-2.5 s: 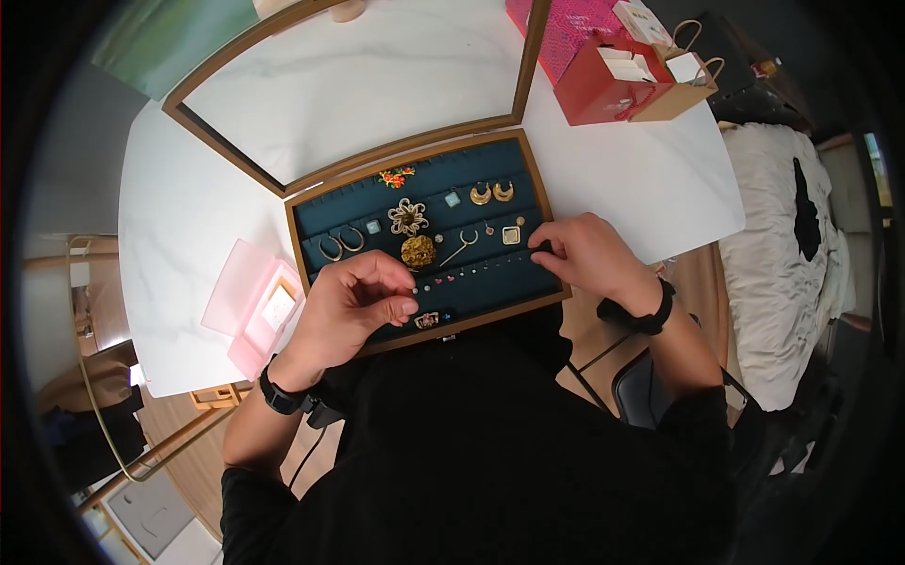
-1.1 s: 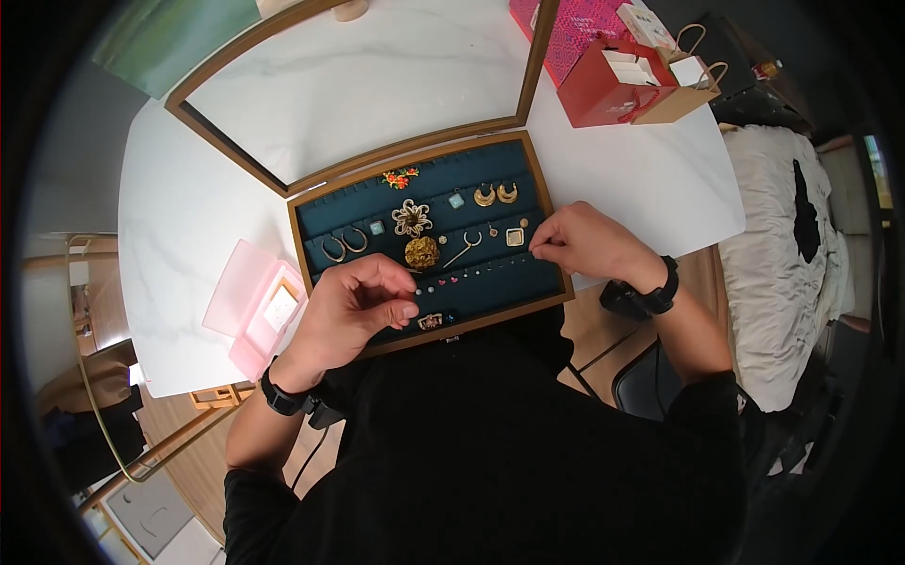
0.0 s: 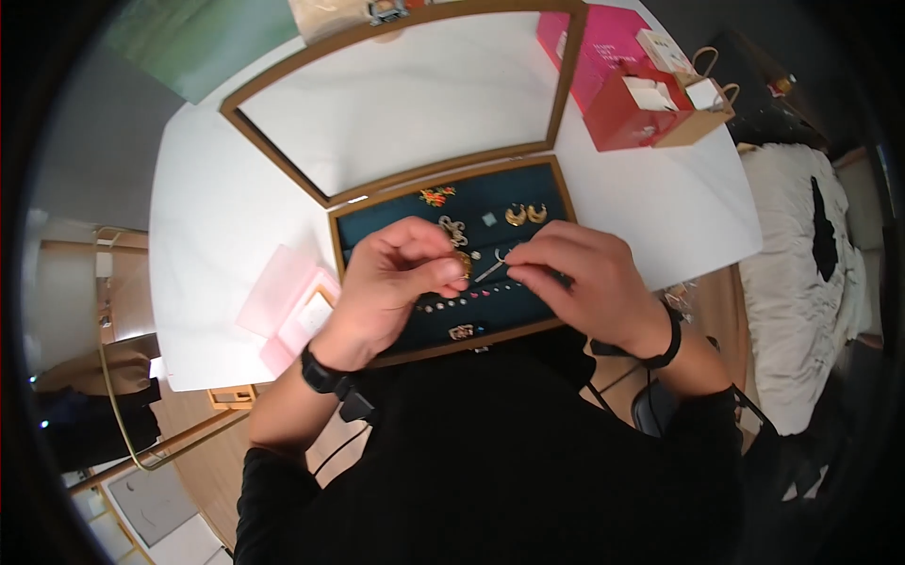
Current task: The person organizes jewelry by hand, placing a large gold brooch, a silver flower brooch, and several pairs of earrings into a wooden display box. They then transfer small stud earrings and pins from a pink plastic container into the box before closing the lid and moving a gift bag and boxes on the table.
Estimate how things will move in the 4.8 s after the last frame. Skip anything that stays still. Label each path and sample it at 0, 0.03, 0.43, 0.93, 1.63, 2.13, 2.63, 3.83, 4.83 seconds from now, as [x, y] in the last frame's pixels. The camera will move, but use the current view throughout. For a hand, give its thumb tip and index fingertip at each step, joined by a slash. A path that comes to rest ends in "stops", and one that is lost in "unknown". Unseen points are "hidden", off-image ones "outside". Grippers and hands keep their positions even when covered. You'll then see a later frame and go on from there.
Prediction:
tiny stud earring: [505, 263] [496, 261] [464, 255] [468, 258] [479, 267] [573, 252] [575, 273] hidden hidden
left hand: [452, 265]/[445, 251] [453, 261]/[447, 245] [448, 245]/[448, 233] [451, 252]/[453, 235] [468, 262]/[464, 243] [404, 266]/[403, 250] [378, 269]/[378, 256] [364, 272]/[365, 260] [260, 313]/[256, 298]
right hand: [521, 271]/[518, 257] [512, 273]/[509, 258] [480, 263]/[477, 248] [482, 266]/[479, 251] [492, 274]/[495, 265] [579, 261]/[579, 253] [581, 281]/[582, 273] [586, 279]/[585, 264] [510, 316]/[501, 309]

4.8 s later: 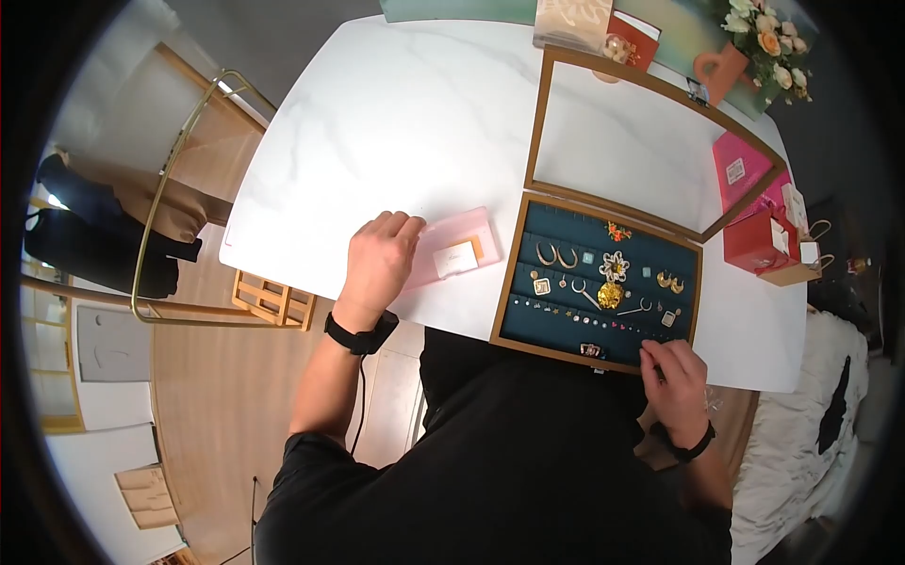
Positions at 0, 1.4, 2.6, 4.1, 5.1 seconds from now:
wooden jewelry display box with glass lid: [604, 287] [612, 291] [619, 295] [608, 287] [621, 204]
pink plastic container: [450, 249] [485, 269] stops
left hand: [409, 240]/[419, 224] [540, 118]/[532, 79] [516, 230]/[527, 211] [513, 348]/[493, 283] [534, 256]/[516, 196]
right hand: [646, 353]/[649, 344] [766, 205]/[782, 185] [741, 302]/[747, 286] [678, 358]/[700, 326] [701, 263]/[711, 238]

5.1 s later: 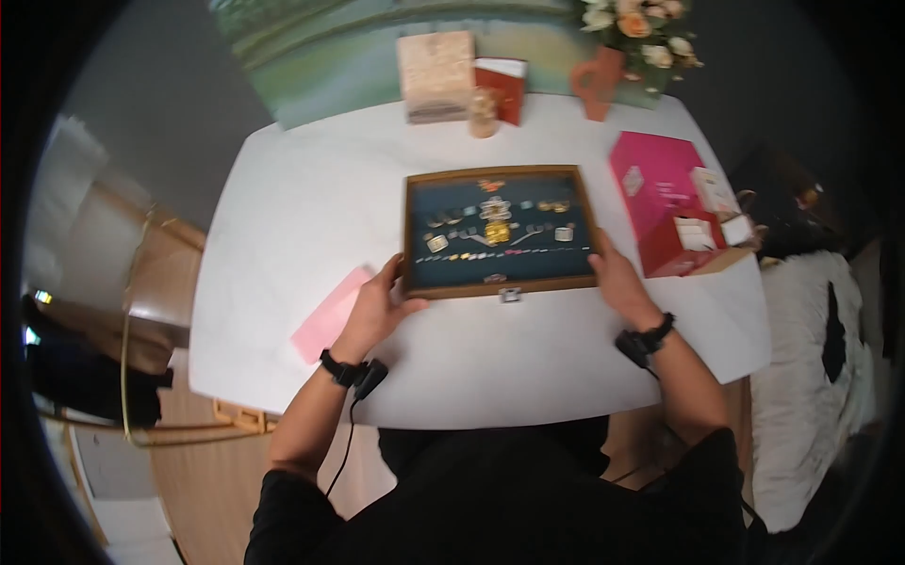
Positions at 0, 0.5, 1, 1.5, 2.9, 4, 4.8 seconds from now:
pink plastic container: [330, 314] [342, 303] [384, 248] [387, 239] stops
red gift bag: [682, 243] [682, 243] [682, 243] [682, 243] [684, 242] [666, 263] [671, 256]
brown paper bag: [733, 243] [733, 243] [733, 243] [733, 243] [714, 248] [702, 270] [701, 269]
pink patterned gift box: [655, 175] [655, 175] [655, 175] [655, 175] [655, 175] [647, 192] [648, 185]
small white printed box: [714, 191] [714, 191] [714, 191] [714, 191] [714, 191] [701, 208] [707, 201]
left hand: [420, 301]/[395, 254] [347, 337]/[322, 305] [393, 247]/[367, 234] [380, 257]/[358, 236] [663, 285]/[638, 197] [643, 298]/[618, 229] [651, 293]/[629, 215]
right hand: [594, 256]/[600, 230] [583, 304]/[595, 256] [592, 259]/[603, 228] [593, 283]/[609, 247] [748, 208]/[712, 207] [726, 231]/[696, 222] [730, 220]/[697, 215]

